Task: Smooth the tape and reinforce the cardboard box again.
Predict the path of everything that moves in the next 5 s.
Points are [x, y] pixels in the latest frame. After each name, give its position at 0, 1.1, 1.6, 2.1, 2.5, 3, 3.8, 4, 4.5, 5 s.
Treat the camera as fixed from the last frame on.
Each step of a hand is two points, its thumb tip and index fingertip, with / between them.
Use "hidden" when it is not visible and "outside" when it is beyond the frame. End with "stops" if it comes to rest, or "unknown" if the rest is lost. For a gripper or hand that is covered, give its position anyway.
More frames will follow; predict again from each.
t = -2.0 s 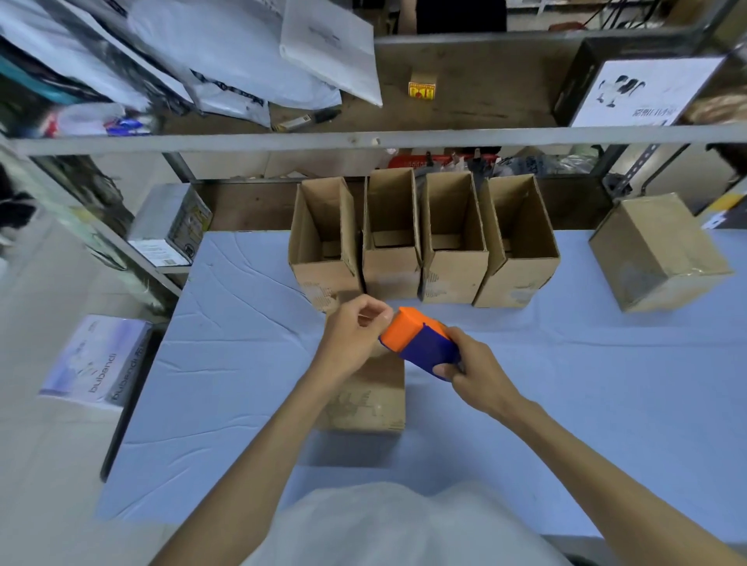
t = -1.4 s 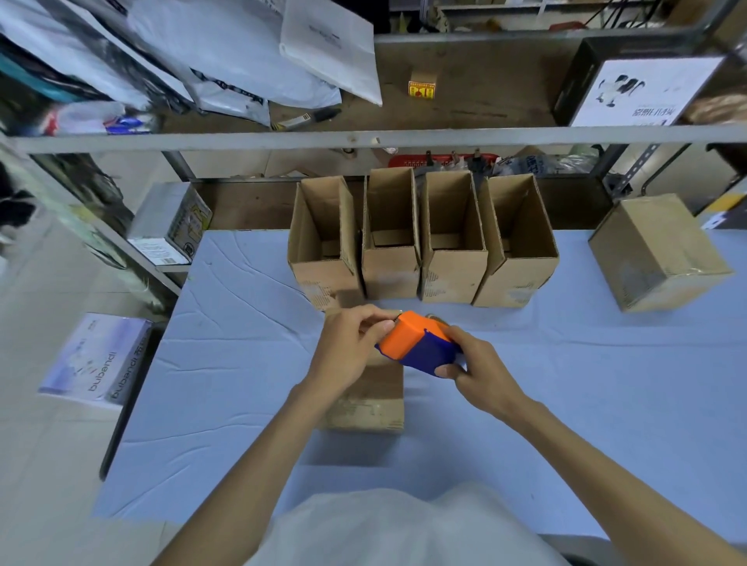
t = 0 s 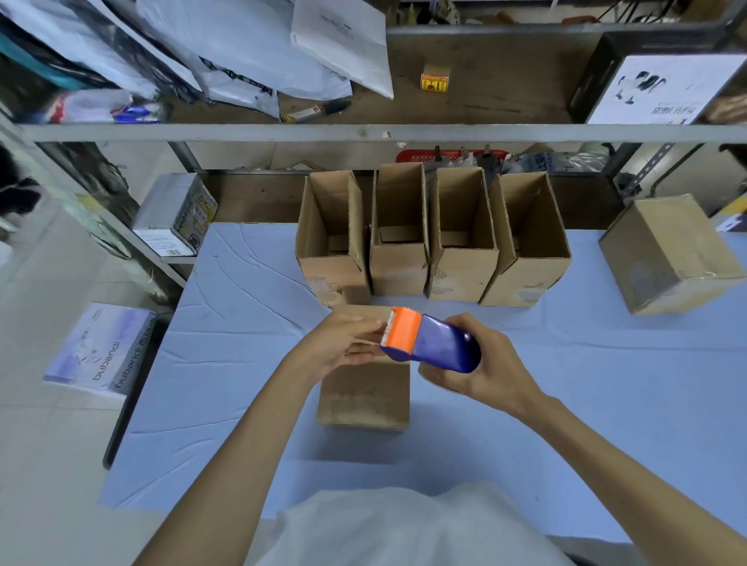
orange and blue tape dispenser: [430, 340] [433, 347] [434, 360] [443, 395] [490, 435] [512, 433] [499, 432] stops
left hand: [386, 317]/[392, 324] [384, 327]/[379, 327] [380, 352]/[386, 348] [373, 386]/[389, 385] [369, 413]/[369, 414] [405, 425]/[365, 395] [400, 414]/[356, 397] [399, 414]/[356, 396] [401, 417]/[351, 392] [390, 418]/[342, 394]
right hand: [423, 372]/[440, 327] [427, 379]/[439, 333] [429, 392]/[448, 346] [450, 423]/[448, 367] [499, 467]/[495, 410] [520, 464]/[515, 414] [508, 464]/[503, 412] [508, 463]/[502, 412] [505, 464]/[499, 413] [501, 462]/[496, 412]

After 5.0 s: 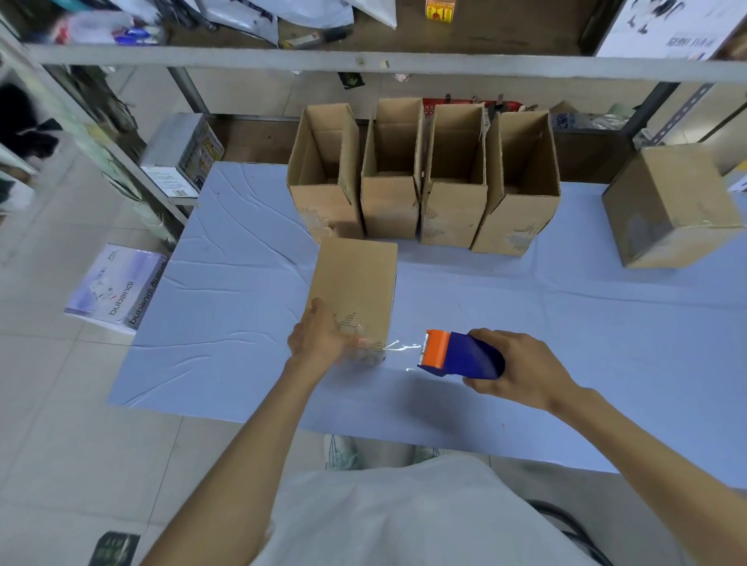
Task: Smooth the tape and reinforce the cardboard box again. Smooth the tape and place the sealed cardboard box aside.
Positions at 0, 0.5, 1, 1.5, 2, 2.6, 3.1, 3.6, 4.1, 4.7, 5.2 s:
orange and blue tape dispenser: [462, 355] [463, 350] [417, 339] [373, 343] [385, 345] [453, 341] [464, 342] [444, 336] [421, 336] [457, 312] [439, 326]
small taped cardboard box: [354, 299] [354, 291] [381, 297] [362, 299] [363, 301] [365, 303] [366, 302] [367, 300] [369, 301] [366, 301] [363, 302]
left hand: [367, 340]/[325, 318] [393, 320]/[335, 274] [371, 309]/[347, 289] [348, 340]/[331, 307] [343, 341]/[333, 312] [341, 341]/[335, 309] [341, 339]/[336, 309] [340, 338]/[335, 308] [343, 337]/[337, 309] [339, 336]/[331, 310] [338, 333]/[331, 317]
right hand: [465, 380]/[466, 337] [458, 375]/[458, 328] [428, 365]/[423, 321] [411, 361]/[401, 324] [413, 366]/[407, 328] [470, 374]/[456, 320] [488, 377]/[468, 322] [448, 365]/[448, 324] [433, 355]/[437, 327] [487, 361]/[461, 302] [415, 345]/[400, 339]

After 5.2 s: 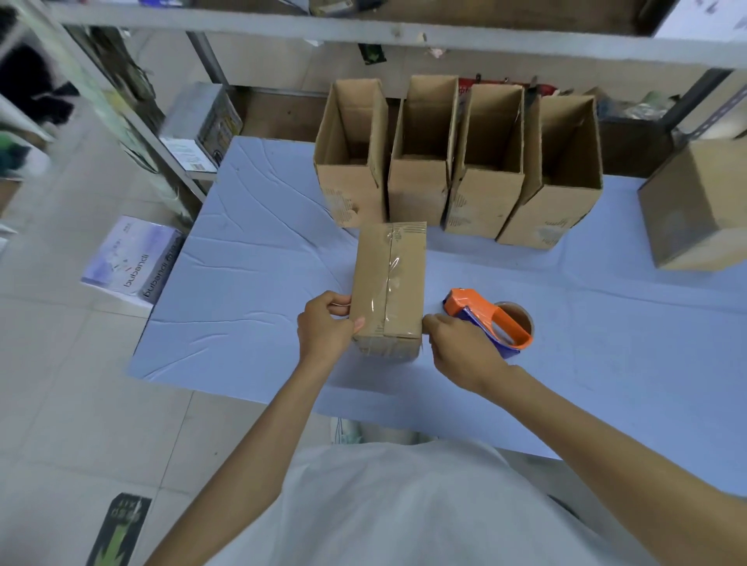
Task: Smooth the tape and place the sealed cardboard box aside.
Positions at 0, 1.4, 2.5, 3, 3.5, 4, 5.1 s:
small taped cardboard box: [389, 291] [413, 264] [414, 306] [416, 311] [416, 314] [416, 315] [417, 306]
left hand: [361, 321]/[355, 304] [385, 254]/[374, 244] [391, 258]/[388, 262] [393, 259]/[389, 268] [397, 262]/[404, 256] [395, 258]/[408, 258] [381, 249]/[391, 234]
right hand: [440, 336]/[424, 330] [458, 255]/[454, 243] [442, 261]/[450, 268] [447, 267]/[451, 279] [422, 270]/[459, 262] [448, 277]/[454, 266] [458, 293]/[451, 261]

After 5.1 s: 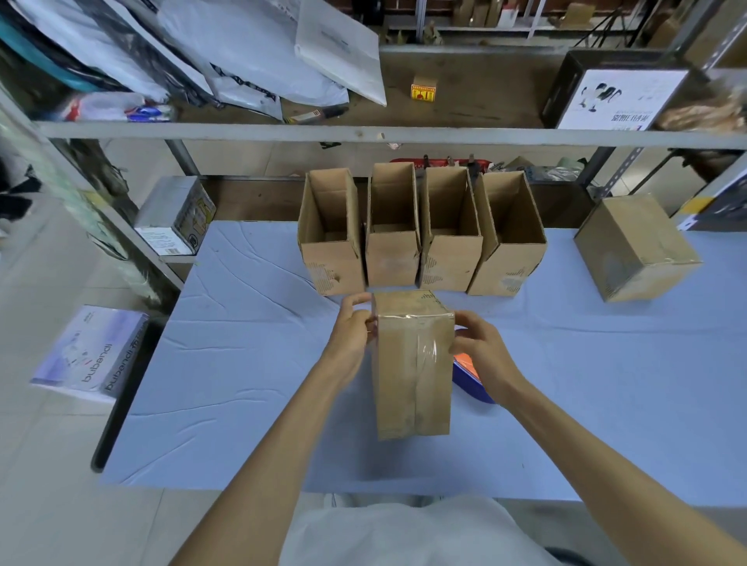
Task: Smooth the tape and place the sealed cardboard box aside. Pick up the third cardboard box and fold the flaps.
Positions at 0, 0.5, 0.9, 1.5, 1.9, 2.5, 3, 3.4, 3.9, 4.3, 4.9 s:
small taped cardboard box: [413, 363] [413, 332] [483, 330] [594, 314] [588, 268] [555, 245] [565, 241] [562, 238] [568, 244] stops
small cardboard box with flaps: [508, 233] [508, 233] [508, 233] [508, 233] [508, 233] [508, 233] [508, 233] [507, 228] [528, 245] [523, 271] [487, 285]
left hand: [371, 314]/[378, 300] [391, 338]/[376, 308] [468, 328]/[455, 293] [621, 317]/[600, 282] [623, 266]/[598, 242] [583, 248]/[567, 225] [585, 231]/[591, 207] [549, 250]/[532, 253] [567, 293]/[564, 296] [587, 324]/[560, 327] [431, 306]/[442, 289]
right hand: [447, 347]/[436, 317] [428, 332]/[441, 311] [508, 328]/[528, 292] [666, 321]/[664, 295] [654, 263]/[666, 239] [603, 244]/[611, 231] [605, 243]/[615, 233] [590, 250]/[595, 219] [566, 233]/[568, 220] [560, 272]/[569, 225] [521, 278]/[562, 242]

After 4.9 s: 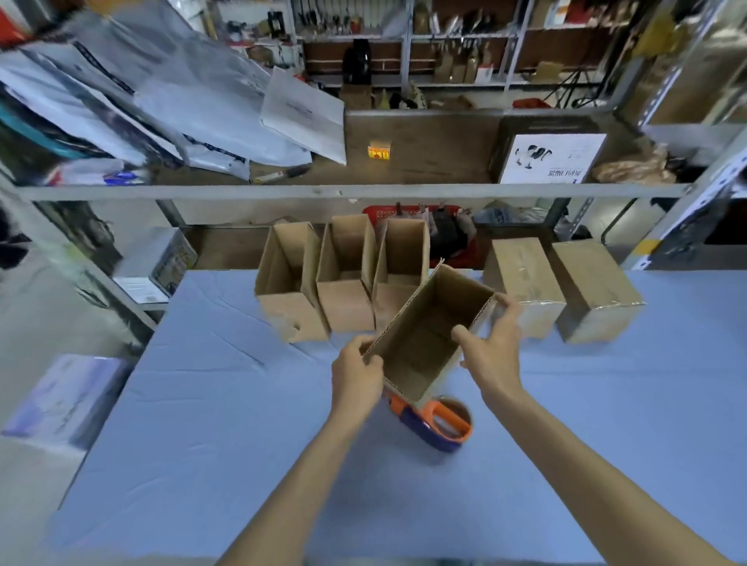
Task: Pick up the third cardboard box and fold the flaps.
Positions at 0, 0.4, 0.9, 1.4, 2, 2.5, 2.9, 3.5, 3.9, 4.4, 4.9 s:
small cardboard box with flaps: [430, 334] [335, 356] [296, 405] [311, 411] stops
left hand: [370, 357]/[381, 340] [263, 332]/[266, 327] [242, 407]/[235, 379] [257, 377]/[245, 377] [276, 382]/[265, 381] [283, 388]/[266, 382] [278, 389]/[264, 388] [275, 408]/[272, 393] [285, 402]/[259, 351] [278, 383]/[260, 390] [285, 391]/[267, 384]
right hand: [453, 329]/[489, 293] [393, 338]/[393, 331] [352, 402]/[356, 399] [351, 381]/[364, 373] [355, 371]/[363, 366] [338, 373]/[360, 373] [336, 382]/[350, 395] [349, 409]/[355, 394] [348, 405]/[377, 345] [349, 399]/[356, 388] [355, 397]/[370, 383]

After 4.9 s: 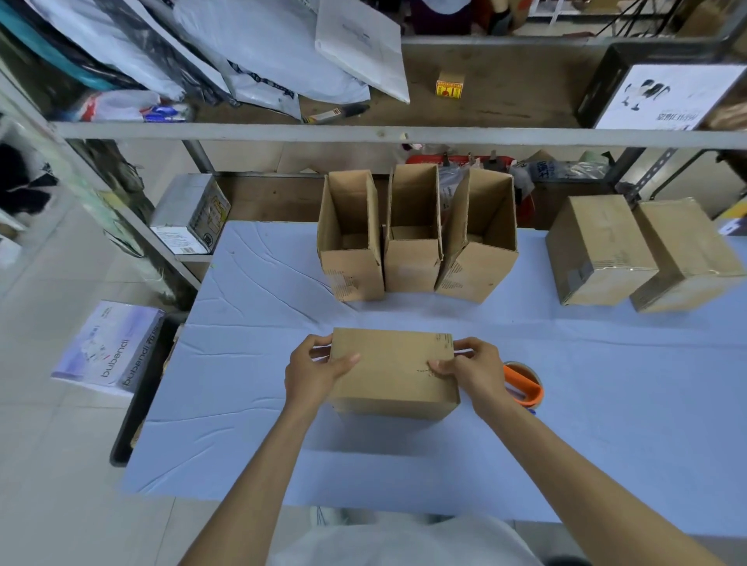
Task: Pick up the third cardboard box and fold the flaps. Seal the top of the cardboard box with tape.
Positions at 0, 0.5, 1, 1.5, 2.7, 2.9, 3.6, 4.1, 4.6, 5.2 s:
orange and blue tape dispenser: [519, 385] [495, 377] [494, 376] [520, 320] [445, 336] [446, 336] [447, 335] [448, 335] [443, 337] [440, 343]
small cardboard box with flaps: [393, 373] [394, 369] [393, 369] [442, 379] [448, 395] stops
left hand: [362, 354]/[337, 345] [357, 354]/[336, 344] [357, 356]/[336, 346] [406, 359]/[383, 353] [401, 318]/[408, 324] [408, 319]/[416, 327] [416, 334]/[420, 333] [417, 344]/[427, 338] [409, 331]/[423, 338] [394, 348]/[407, 351]
right hand: [431, 362]/[445, 348] [476, 363]/[489, 361] [487, 398]/[496, 381] [516, 336]/[525, 312] [454, 364]/[451, 323] [450, 364]/[451, 321] [447, 362]/[451, 316] [451, 364]/[450, 317] [448, 370]/[446, 321] [447, 379]/[449, 337]

